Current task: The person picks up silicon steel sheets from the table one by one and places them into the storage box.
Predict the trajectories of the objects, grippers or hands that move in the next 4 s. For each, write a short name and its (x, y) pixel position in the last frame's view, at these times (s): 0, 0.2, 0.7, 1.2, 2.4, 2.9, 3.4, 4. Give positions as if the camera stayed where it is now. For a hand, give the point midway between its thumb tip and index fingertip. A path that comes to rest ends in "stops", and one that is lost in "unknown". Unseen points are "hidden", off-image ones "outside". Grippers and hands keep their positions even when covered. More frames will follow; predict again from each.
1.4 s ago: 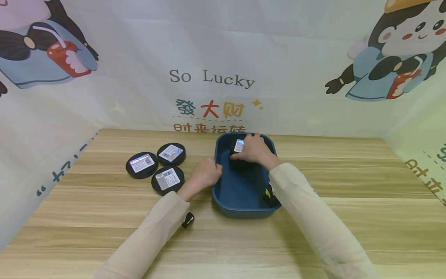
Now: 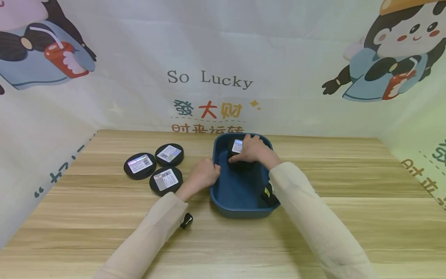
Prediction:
left hand: (211, 168) (211, 168) (211, 168) (211, 168) (211, 168) (211, 167) (204, 164) (179, 172)
right hand: (232, 149) (235, 150) (255, 145) (262, 153) (264, 162) stops

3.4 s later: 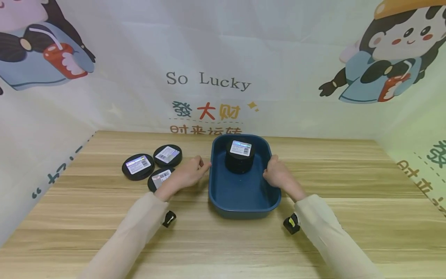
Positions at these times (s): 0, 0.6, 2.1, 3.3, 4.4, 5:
black round disc with white label: (162, 180) (167, 182) (167, 181) (194, 159) (228, 170) (240, 181)
left hand: (203, 164) (177, 173) (169, 180) (194, 158) (226, 167) (238, 178)

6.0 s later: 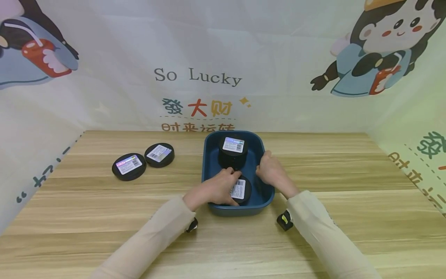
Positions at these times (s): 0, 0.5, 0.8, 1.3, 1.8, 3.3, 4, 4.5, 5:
left hand: (234, 186) (234, 188) (234, 189) (235, 188) (233, 184) (183, 156) (160, 154) (148, 156) (141, 161)

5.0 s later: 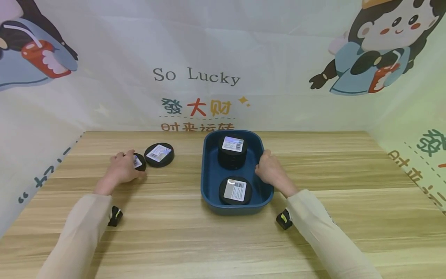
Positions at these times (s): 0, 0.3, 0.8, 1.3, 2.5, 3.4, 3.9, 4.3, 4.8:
black round disc with white label: (131, 165) (132, 165) (132, 165) (132, 165) (141, 154) (178, 146) (194, 150) (208, 155) (221, 164)
left hand: (141, 161) (138, 162) (136, 165) (136, 167) (145, 155) (179, 146) (196, 149) (208, 154) (221, 163)

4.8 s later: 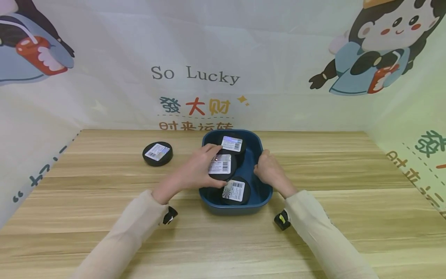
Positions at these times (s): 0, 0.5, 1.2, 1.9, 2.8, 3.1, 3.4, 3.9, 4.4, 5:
black round disc with white label: (220, 164) (228, 171) (234, 179) hidden (236, 187) stops
left hand: (220, 163) (227, 169) (231, 177) unknown

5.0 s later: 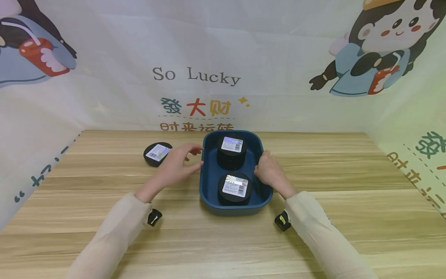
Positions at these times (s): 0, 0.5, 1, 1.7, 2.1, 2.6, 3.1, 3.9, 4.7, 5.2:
black round disc with white label: (158, 153) (158, 153) (158, 153) (160, 152) (161, 153) (161, 153) (161, 152) (165, 152) (176, 144) (194, 145)
left hand: (199, 154) (179, 150) (166, 150) (162, 151) (163, 151) (163, 154) (162, 152) (165, 153) (175, 144) (193, 145)

